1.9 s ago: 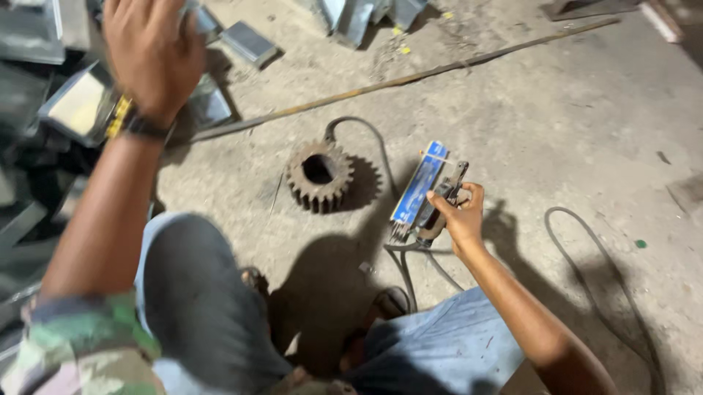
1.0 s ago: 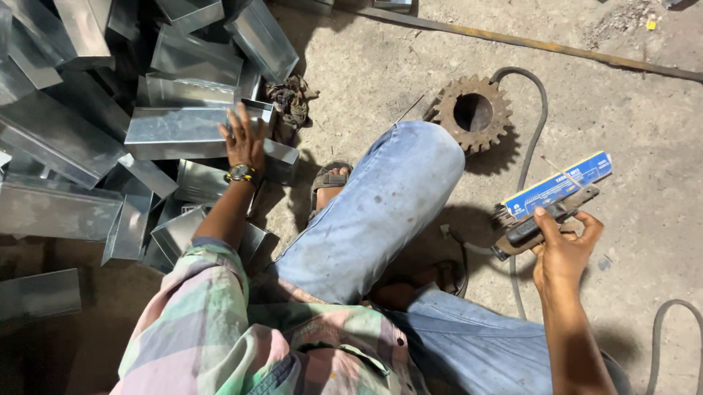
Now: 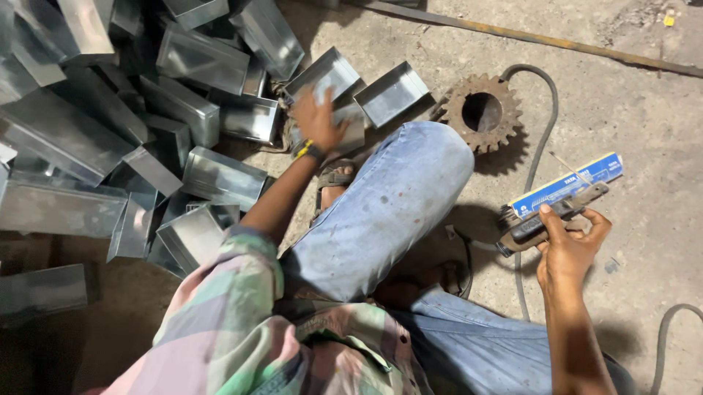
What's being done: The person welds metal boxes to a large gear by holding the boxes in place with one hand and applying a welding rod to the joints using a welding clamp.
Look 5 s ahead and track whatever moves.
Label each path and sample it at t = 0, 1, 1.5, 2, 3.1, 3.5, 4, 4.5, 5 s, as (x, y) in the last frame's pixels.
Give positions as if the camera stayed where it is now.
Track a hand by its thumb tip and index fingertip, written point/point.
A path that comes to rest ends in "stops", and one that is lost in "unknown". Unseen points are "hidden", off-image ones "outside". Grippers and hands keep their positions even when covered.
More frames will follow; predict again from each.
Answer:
welding clamp with rod: (551, 221) (532, 214) (539, 207) (539, 201) (541, 201) (541, 201) (558, 197) (541, 205) (539, 207)
small sheet-metal box: (341, 129) (490, 48) (517, 105) (554, 111) (554, 111) (554, 111) (554, 111) (531, 110) (510, 126)
small sheet-metal box: (324, 79) (357, 87) stops
left hand: (351, 121)/(332, 90) (496, 45)/(480, 54) (513, 117)/(507, 118) (444, 65)/(441, 63) (443, 49)/(440, 48) (445, 51)/(441, 48) (459, 73)/(448, 80) (502, 80)/(489, 74) (519, 126)/(519, 121)
right hand: (544, 210)/(584, 210) (518, 207)/(567, 210) (521, 199)/(570, 204) (518, 193)/(571, 198) (520, 192)/(563, 193) (516, 194)/(564, 195) (532, 190)/(579, 197) (525, 196)/(570, 207) (517, 195)/(567, 210)

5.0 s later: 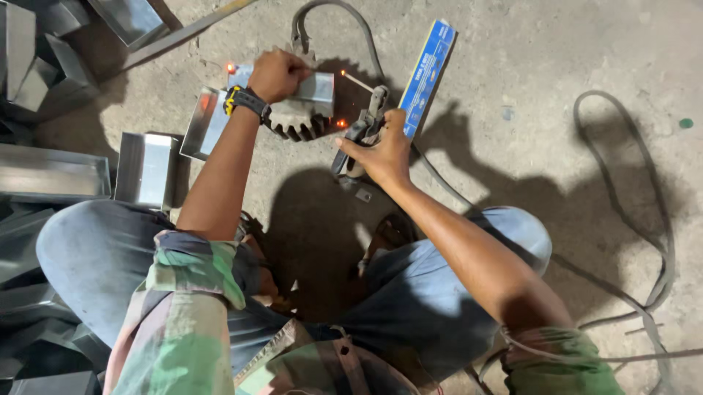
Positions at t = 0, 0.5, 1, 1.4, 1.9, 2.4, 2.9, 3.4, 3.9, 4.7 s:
welding clamp with rod: (364, 133) (352, 134) (354, 133) (349, 133) (354, 130) stops
small sheet-metal box: (283, 90) (282, 89) (282, 89) (282, 89) (282, 89) (282, 89) (283, 92) (277, 102) (255, 109) (274, 80)
left hand: (308, 71)/(306, 66) (266, 16)/(263, 17) outside/(198, 23) outside/(195, 17) (263, 28)/(258, 17) (249, 7)/(242, 6) (291, 105)/(285, 55) (303, 133)/(301, 119) (233, 79)/(243, 82) (263, 64)/(274, 86)
right hand: (339, 139)/(384, 115) (328, 145)/(369, 120) (330, 142)/(364, 119) (324, 144)/(360, 118) (329, 138)/(366, 115) (331, 141)/(367, 118) (335, 137)/(376, 115) stops

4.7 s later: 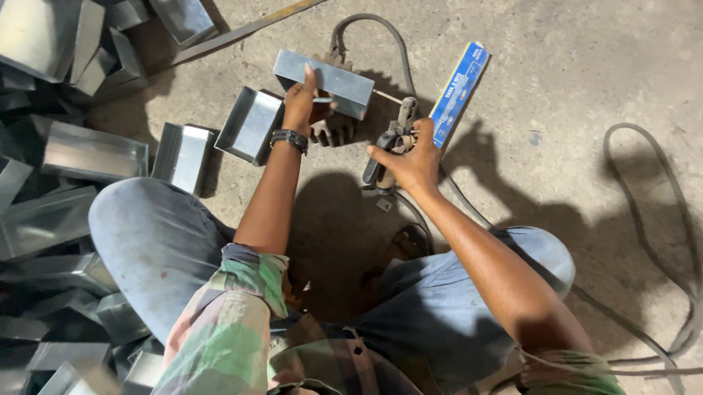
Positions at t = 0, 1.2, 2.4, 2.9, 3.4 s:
welding clamp with rod: (393, 143) (389, 136) (391, 137) (400, 128) (402, 135)
small sheet-metal box: (323, 86) (328, 72) (328, 72) (327, 77) (341, 76)
left hand: (309, 70)/(316, 92) (189, 80)/(200, 83) (183, 82)/(200, 87) (272, 71)/(269, 75) (334, 64)/(326, 59)

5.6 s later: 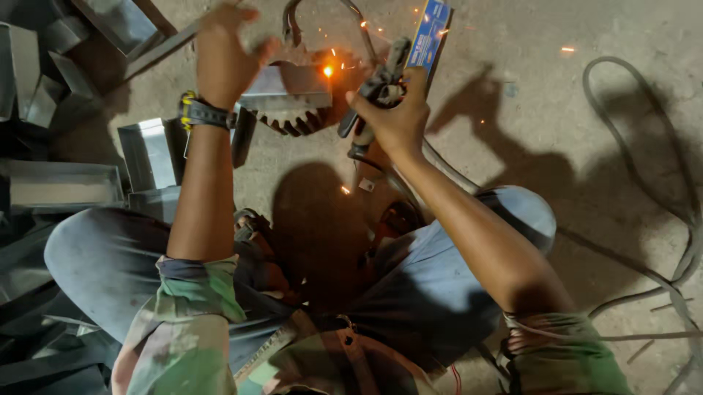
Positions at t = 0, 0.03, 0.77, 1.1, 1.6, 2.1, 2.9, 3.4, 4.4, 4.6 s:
welding clamp with rod: (377, 93) (382, 90) (422, 88) (411, 91) (390, 106) (379, 117) (372, 121) (368, 117) (366, 114) (370, 102)
small sheet-metal box: (225, 134) (225, 134) (225, 134) (225, 134) (224, 140) (201, 78) (291, 60) stops
left hand: (268, 44)/(253, 22) (277, 60)/(263, 32) (240, 4)/outside (189, 13)/outside (256, 165)/(244, 157) (234, 80)/(232, 79) (246, 78)/(233, 78) (206, 73)/(190, 71) (210, 80)/(198, 79) (233, 73)/(232, 82)
right hand: (352, 95)/(396, 78) (357, 92)/(402, 76) (409, 75)/(449, 75) (394, 83)/(434, 77) (372, 102)/(407, 86) (362, 110)/(395, 94) (348, 127)/(385, 103) (347, 126)/(381, 104) (345, 123)/(376, 98) (349, 112)/(382, 86)

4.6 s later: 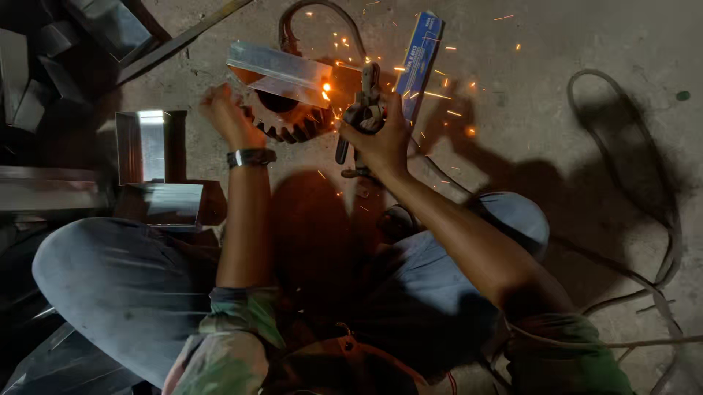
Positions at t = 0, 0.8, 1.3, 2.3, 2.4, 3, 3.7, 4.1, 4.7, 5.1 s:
welding clamp with rod: (361, 113) (366, 118) (364, 122) (359, 119) (357, 120) (369, 114) (353, 124) (348, 125) stops
small sheet-metal box: (279, 75) (297, 87) (296, 88) (296, 88) (296, 88) (294, 91) (274, 103) (270, 72) stops
left hand: (222, 82)/(221, 90) (302, 67)/(303, 65) (289, 45)/(291, 41) (224, 14)/(226, 11) (226, 18)/(227, 17) (291, 110)/(285, 76) (253, 72)/(258, 80) (251, 64)/(256, 75) (182, 68)/(169, 65) (176, 63)/(164, 60)
right hand: (340, 123)/(372, 98) (343, 123)/(386, 106) (341, 129)/(383, 109) (336, 126)/(372, 108) (335, 128)/(371, 107) (344, 120)/(381, 104) (332, 130)/(369, 107) (329, 136)/(362, 108) (325, 141)/(357, 111) (325, 138)/(355, 111)

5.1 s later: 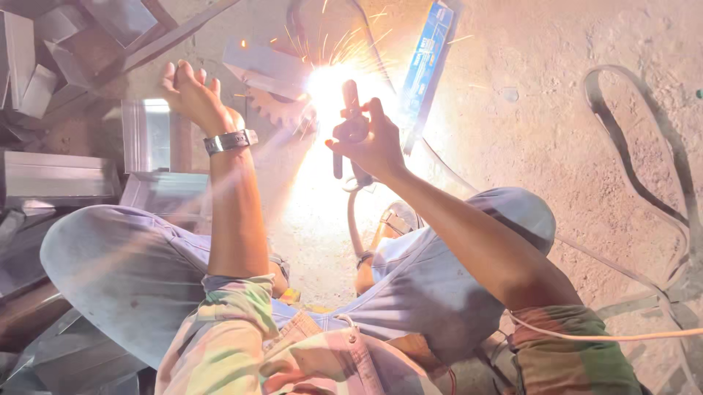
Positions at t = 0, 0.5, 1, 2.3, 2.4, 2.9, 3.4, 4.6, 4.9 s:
welding clamp with rod: (350, 129) (346, 127) (356, 121) (351, 130) (350, 131) (350, 132) (350, 124) (449, 104) (437, 105)
small sheet-metal box: (269, 70) (269, 70) (273, 81) (279, 109) stops
left hand: (182, 68)/(170, 65) (193, 67)/(183, 65) (257, 69)/(241, 62) (258, 46)/(251, 40) (240, 35)/(236, 30) (218, 24)/(216, 25) (223, 33)/(217, 33) outside (224, 113)/(192, 101)
right hand: (329, 142)/(358, 115) (335, 139)/(359, 107) (333, 133)/(367, 109) (331, 143)/(364, 118) (330, 144)/(363, 118) (329, 142)/(357, 113) (330, 134)/(365, 109) (436, 91)/(472, 91) (422, 98)/(458, 92)

